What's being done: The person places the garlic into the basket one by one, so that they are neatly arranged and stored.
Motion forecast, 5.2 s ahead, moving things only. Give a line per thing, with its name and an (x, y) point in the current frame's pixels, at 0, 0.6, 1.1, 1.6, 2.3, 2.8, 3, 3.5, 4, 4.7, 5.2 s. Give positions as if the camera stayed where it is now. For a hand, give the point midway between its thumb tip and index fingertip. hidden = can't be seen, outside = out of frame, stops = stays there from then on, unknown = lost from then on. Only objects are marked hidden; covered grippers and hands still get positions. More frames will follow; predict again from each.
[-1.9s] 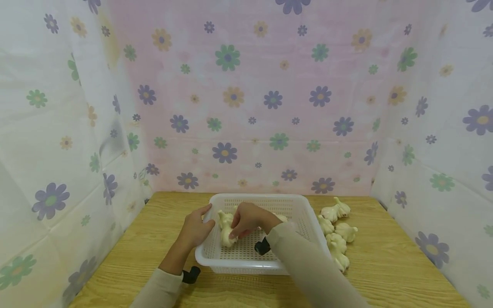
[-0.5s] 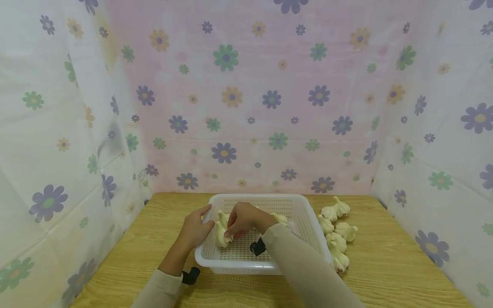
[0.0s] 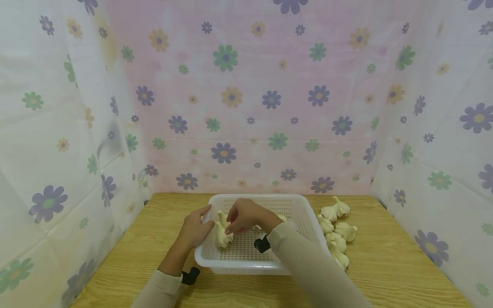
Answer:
right hand: (231, 229) (245, 219) (269, 213) (303, 207) (337, 207) (354, 211) (355, 214) (353, 222) (352, 227) stops

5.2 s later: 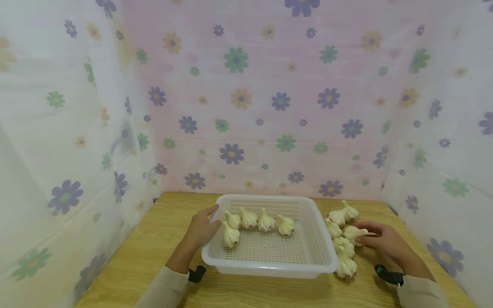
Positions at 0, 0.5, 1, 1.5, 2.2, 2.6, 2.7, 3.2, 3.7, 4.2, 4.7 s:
white garlic bulb: (354, 234) (353, 230) (353, 222) (349, 213) (330, 206) (316, 203) (312, 204) (297, 207) (276, 217) (264, 223) (254, 229)
right hand: (360, 232) (361, 225) (364, 220) (359, 208) (338, 200) (322, 198) (318, 198) (299, 202) (278, 211) (270, 221) (257, 224)

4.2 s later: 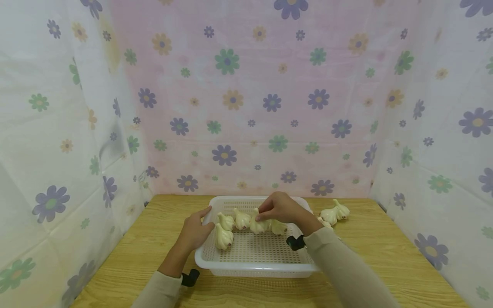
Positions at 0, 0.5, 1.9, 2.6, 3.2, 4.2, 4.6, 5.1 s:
white garlic bulb: (258, 223) (248, 230) (244, 237) stops
right hand: (263, 221) (251, 225) (247, 231) (248, 240) (251, 236) (250, 229) (259, 220) (280, 214)

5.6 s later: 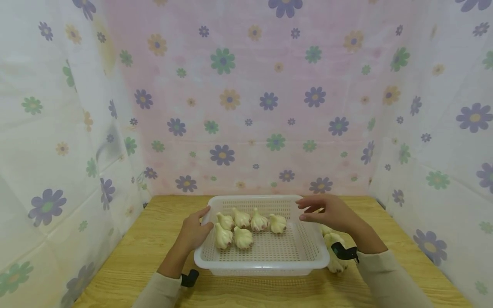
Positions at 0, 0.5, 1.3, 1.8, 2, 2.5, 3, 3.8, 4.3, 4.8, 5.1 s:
white garlic bulb: (333, 240) (333, 240) (333, 240) (333, 240) (333, 240) (339, 237) (343, 235) (343, 230) (344, 221) (331, 208) (316, 204)
white garlic bulb: (336, 264) (336, 264) (336, 264) (336, 264) (336, 259) (336, 252) stops
right hand: (304, 212) (326, 218) (343, 238) (339, 243) (338, 243) (343, 237) (349, 234) (354, 229) (355, 221) (340, 208) (326, 205)

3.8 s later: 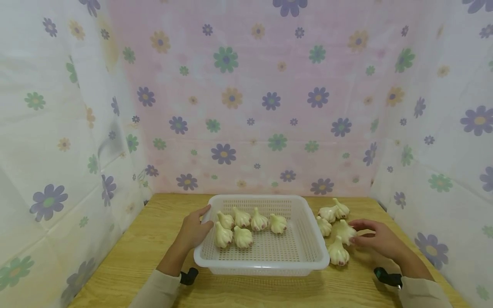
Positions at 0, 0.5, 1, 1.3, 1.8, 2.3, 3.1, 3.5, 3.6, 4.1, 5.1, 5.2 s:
white garlic bulb: (344, 232) (345, 222) (331, 209) (317, 205) (294, 206) (275, 216) (262, 230) (259, 232) stops
right hand: (355, 231) (355, 223) (341, 209) (326, 206) (302, 207) (285, 218) (268, 230) (265, 232) (265, 232) (265, 234) (266, 230) (266, 228)

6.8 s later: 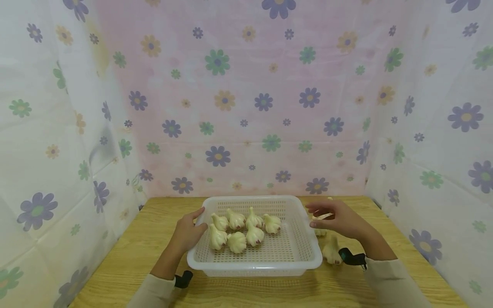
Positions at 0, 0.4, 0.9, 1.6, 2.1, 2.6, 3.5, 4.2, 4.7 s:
white garlic bulb: (332, 252) (332, 252) (332, 252) (332, 252) (333, 252) (333, 248) (332, 234) (324, 216) (306, 212)
right hand: (314, 216) (326, 222) (337, 233) (339, 240) (339, 244) (341, 240) (342, 228) (331, 209) (309, 205)

